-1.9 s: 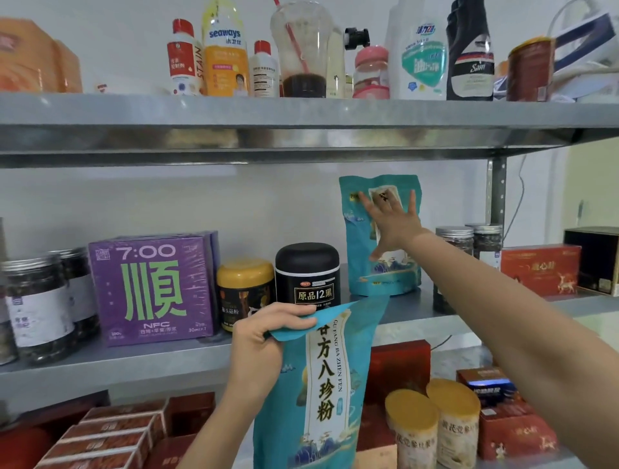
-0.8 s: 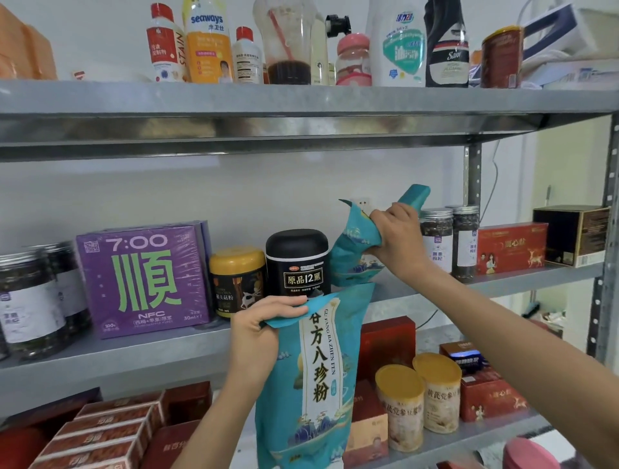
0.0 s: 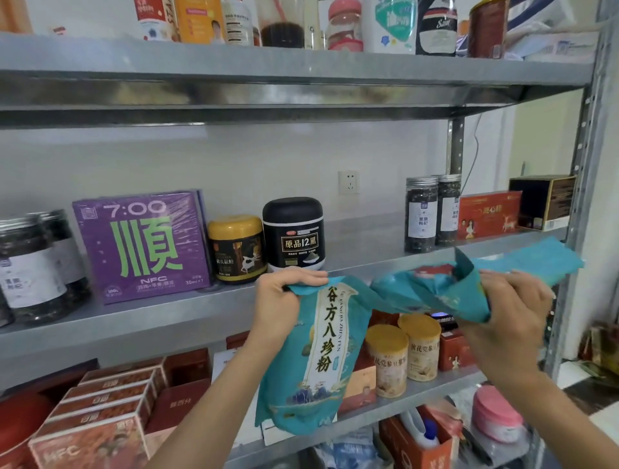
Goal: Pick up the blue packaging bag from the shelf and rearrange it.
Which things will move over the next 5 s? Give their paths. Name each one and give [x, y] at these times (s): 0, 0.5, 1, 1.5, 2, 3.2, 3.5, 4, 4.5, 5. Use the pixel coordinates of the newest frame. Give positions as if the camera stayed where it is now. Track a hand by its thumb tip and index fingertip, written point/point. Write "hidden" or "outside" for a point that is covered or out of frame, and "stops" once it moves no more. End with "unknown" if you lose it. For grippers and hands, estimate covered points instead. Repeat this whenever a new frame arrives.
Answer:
teal powder pouch: [315, 353] [383, 223] [369, 176] [363, 192] [366, 191] [357, 194] stops
teal powder pouch: [462, 285] [469, 313] [365, 320] [381, 317] [378, 312] [356, 337] [378, 334] [355, 343] [395, 315] [479, 306]
left hand: [299, 292]/[325, 281] [332, 169]/[367, 145] [321, 135]/[349, 111] [335, 163]/[339, 140] [332, 174]/[324, 151] [349, 394]/[341, 363] [357, 384]/[353, 354] [318, 308]/[318, 291] [385, 383]/[383, 338] [455, 357]/[407, 285]
right hand: [456, 286]/[475, 280] [477, 311]/[479, 305] [358, 309]/[350, 230] [367, 305]/[356, 234] [364, 303]/[352, 236] [395, 401]/[371, 352] [391, 423]/[386, 385] [386, 433]/[380, 411] [410, 423]/[409, 392] [455, 386]/[480, 372]

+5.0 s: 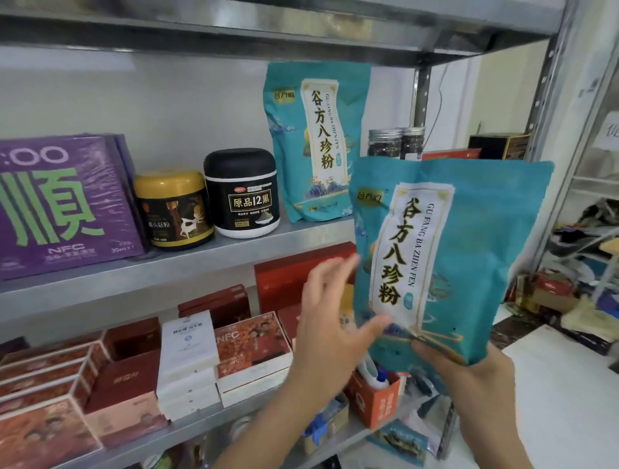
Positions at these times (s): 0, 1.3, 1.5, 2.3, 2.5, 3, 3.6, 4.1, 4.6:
teal powder pouch: [435, 266] [393, 211] [359, 195] [358, 131] [340, 137] [336, 134] [325, 135] stops
left hand: [410, 320]/[365, 247] [462, 317]/[380, 223] [378, 255]/[351, 224] [358, 180]/[302, 127] [343, 172]/[298, 130] [332, 163]/[285, 125] [323, 163]/[292, 87] [322, 157]/[295, 99] [345, 221]/[335, 186]
right hand: [408, 343]/[432, 330] [384, 307]/[385, 295] [330, 334]/[366, 265] [353, 209]/[374, 191] [339, 213]/[365, 187] [330, 224]/[331, 185] [319, 219]/[318, 191] [326, 218]/[319, 187] [384, 145]/[392, 121]

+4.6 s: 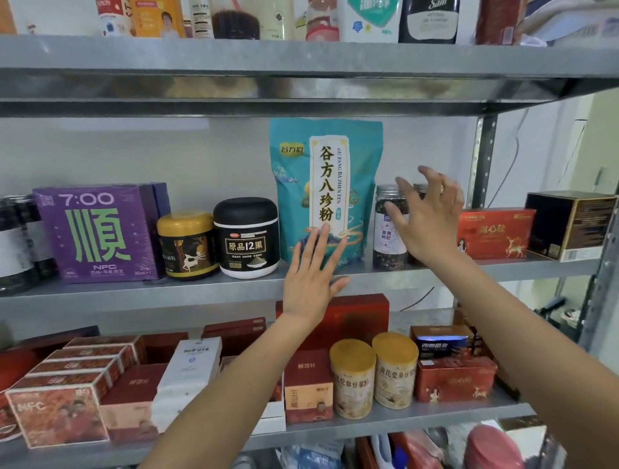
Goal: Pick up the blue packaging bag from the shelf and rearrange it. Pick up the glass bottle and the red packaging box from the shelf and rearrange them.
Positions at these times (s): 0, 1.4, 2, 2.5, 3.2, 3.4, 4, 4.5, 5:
clear jar of dark berries with silver lid: [390, 227] [375, 418] [370, 443] [376, 446] [383, 396] [392, 351] [394, 230] [389, 227] [388, 226]
left hand: [346, 276]/[338, 238] [373, 403]/[385, 420] [363, 427]/[401, 455] [369, 428]/outside [393, 431]/[384, 389] [407, 391]/[394, 338] [362, 307]/[347, 262] [359, 306]/[345, 263] [354, 305]/[344, 264]
right hand: [389, 202]/[403, 178] [373, 352]/[373, 360] [365, 377]/[361, 390] [364, 376]/[365, 392] [390, 366]/[385, 348] [383, 351]/[390, 316] [387, 231]/[421, 192] [379, 258]/[408, 231] [424, 198]/[446, 171]

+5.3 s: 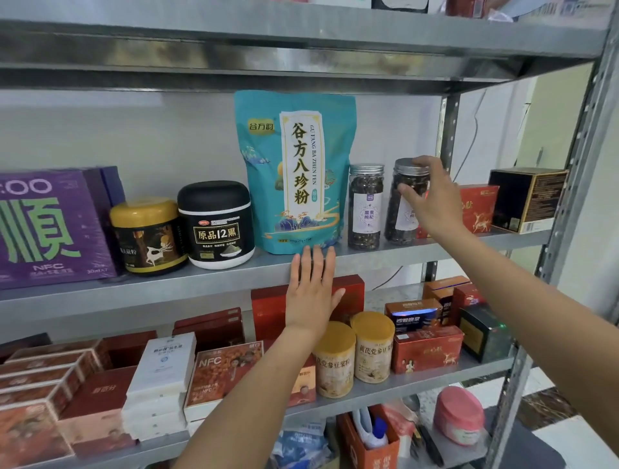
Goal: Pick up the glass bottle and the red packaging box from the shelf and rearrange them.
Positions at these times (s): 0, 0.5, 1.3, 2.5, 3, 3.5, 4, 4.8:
clear jar of dark berries with silver lid: [406, 201] [399, 296] [371, 403] [404, 387] [471, 317] [443, 201] [404, 203] [405, 202]
red box with deer picture: [471, 209] [471, 209] [471, 209] [471, 209] [471, 209] [471, 209] [471, 209] [449, 213]
left hand: [340, 290]/[322, 249] [399, 304]/[386, 292] [371, 408]/[374, 412] [404, 420]/[397, 394] [498, 365]/[448, 315] [390, 276]/[355, 238] [364, 291]/[345, 244] [364, 290]/[347, 243]
right hand: [400, 184]/[414, 164] [401, 253]/[410, 245] [372, 358]/[369, 348] [431, 342]/[424, 323] [484, 315]/[489, 262] [423, 200]/[438, 156] [388, 197]/[397, 160] [441, 215]/[440, 182]

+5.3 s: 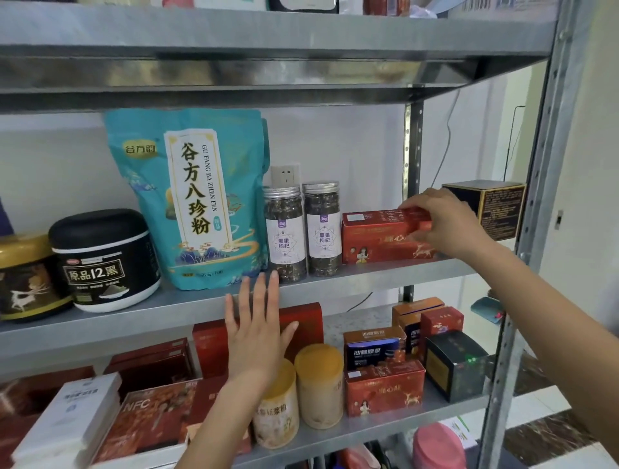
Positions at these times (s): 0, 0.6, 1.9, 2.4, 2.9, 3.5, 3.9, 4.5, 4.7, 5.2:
red box with deer picture: [389, 236] [402, 310] [370, 383] [378, 383] [379, 391] [388, 433] [426, 372] [407, 287] [408, 239] [398, 234]
left hand: [295, 330]/[268, 277] [346, 312]/[338, 279] [330, 385]/[315, 350] [366, 415]/[361, 360] [349, 422]/[321, 363] [339, 383]/[327, 361] [473, 442]/[417, 347] [397, 316]/[387, 282] [389, 295]/[357, 241] [359, 311]/[348, 266]
right hand: [408, 235]/[401, 203] [431, 310]/[416, 274] [396, 381]/[399, 349] [408, 377]/[396, 347] [417, 431]/[427, 389] [400, 453]/[397, 388] [445, 359]/[446, 331] [417, 292]/[402, 243] [422, 239]/[404, 204] [397, 232]/[388, 197]

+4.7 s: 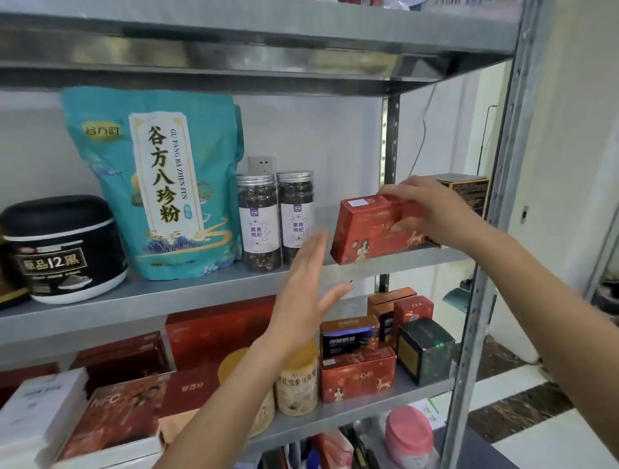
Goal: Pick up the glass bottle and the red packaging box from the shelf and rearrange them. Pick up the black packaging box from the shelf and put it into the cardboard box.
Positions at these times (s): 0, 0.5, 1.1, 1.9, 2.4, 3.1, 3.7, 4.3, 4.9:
black box with gold trim: [459, 193] [459, 193] [439, 207] [459, 215] [473, 276] [481, 359] [468, 409] [438, 417] [439, 438]
left hand: [359, 282]/[330, 230] [333, 299]/[322, 255] [336, 298]/[324, 254] [337, 300]/[322, 254] [400, 303]/[370, 248] [471, 334]/[486, 336] [462, 409]/[453, 371] [453, 423]/[412, 369] [419, 419]/[427, 428]
right hand: [393, 228]/[376, 195] [370, 222]/[362, 187] [436, 199]/[459, 176] [445, 218]/[478, 187] [461, 275]/[494, 242] [514, 366]/[532, 315] [481, 419]/[463, 386] [479, 409]/[490, 373] [449, 444]/[473, 416]

